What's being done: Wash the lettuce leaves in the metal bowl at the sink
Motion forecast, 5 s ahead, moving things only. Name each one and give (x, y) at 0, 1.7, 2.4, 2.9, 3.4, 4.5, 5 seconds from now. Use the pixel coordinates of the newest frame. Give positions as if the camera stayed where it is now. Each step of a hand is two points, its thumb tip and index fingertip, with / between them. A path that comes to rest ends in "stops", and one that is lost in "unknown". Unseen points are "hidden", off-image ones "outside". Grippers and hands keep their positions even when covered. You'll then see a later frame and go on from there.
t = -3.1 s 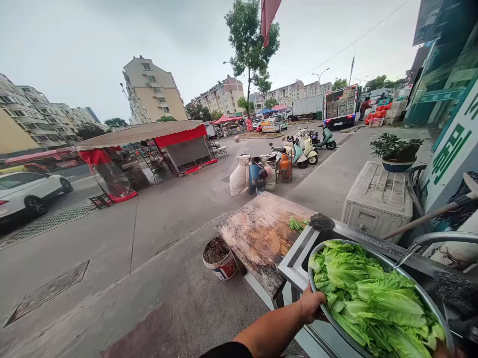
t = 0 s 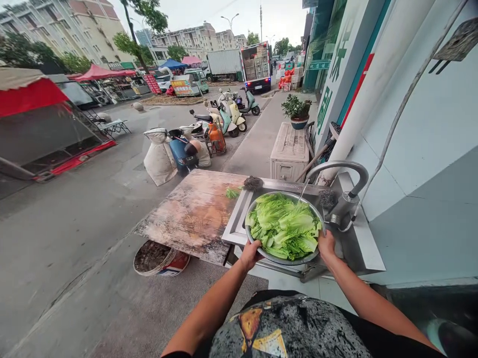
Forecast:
metal bowl of lettuce leaves: (285, 229) (288, 232) (280, 216) stops
left hand: (262, 245)/(258, 237) (261, 245)/(261, 236) (255, 223)/(254, 218) (259, 220)/(259, 215) stops

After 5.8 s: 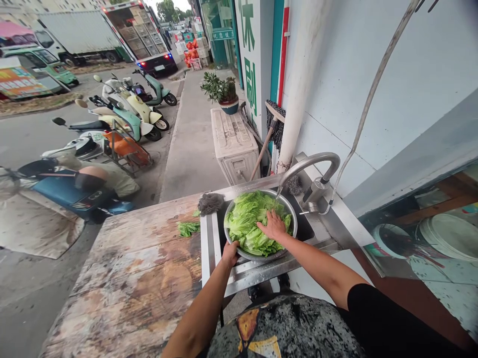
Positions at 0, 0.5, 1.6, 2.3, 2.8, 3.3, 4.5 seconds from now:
right hand: (257, 223)/(268, 211) (259, 222)/(268, 211) (260, 222)/(269, 212) (261, 222)/(269, 212) (262, 223)/(269, 212) (261, 220)/(270, 210) (284, 212)/(285, 210)

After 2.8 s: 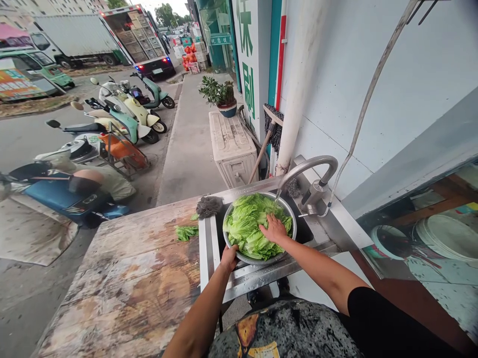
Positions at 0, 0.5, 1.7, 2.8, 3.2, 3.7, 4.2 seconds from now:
right hand: (261, 226)/(268, 215) (260, 223)/(269, 213) (283, 215)/(284, 213) (271, 223)/(273, 207) (265, 214)/(266, 205) (264, 216)/(265, 205) (264, 219)/(264, 208)

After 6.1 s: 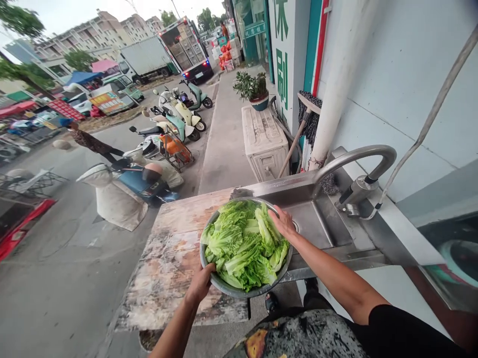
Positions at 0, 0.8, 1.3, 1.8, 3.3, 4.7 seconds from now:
metal bowl of lettuce leaves: (246, 247) (235, 249) (237, 246) (238, 246) (239, 242) (241, 241)
left hand: (215, 268)/(213, 258) (205, 271)/(202, 263) unknown
right hand: (269, 211)/(274, 206) (244, 230)/(246, 216) (245, 228)/(247, 215) (247, 227)/(249, 215) (251, 225)/(252, 215) (253, 224)/(253, 215)

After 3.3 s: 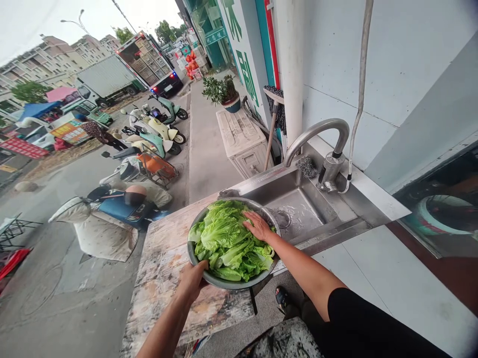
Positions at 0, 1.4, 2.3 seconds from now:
right hand: (242, 223)/(242, 213) (243, 221)/(243, 213) (231, 230)/(238, 210)

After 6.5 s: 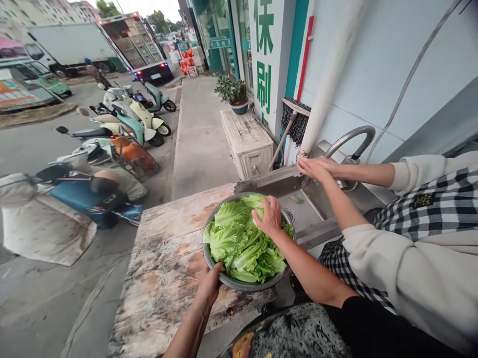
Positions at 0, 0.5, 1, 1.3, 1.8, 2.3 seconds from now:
metal bowl of lettuce leaves: (247, 241) (247, 239) (243, 233) (233, 218) (236, 201) (227, 200)
left hand: (224, 266)/(221, 257) (228, 268)/(225, 256) (228, 255)/(221, 249) (222, 230)/(218, 222) (227, 211)/(222, 203) (222, 201)/(217, 192)
right hand: (253, 211)/(260, 200) (240, 221)/(245, 210) (240, 209)/(244, 207) (239, 196)/(241, 196) (245, 189)/(249, 179) (239, 183)/(243, 175)

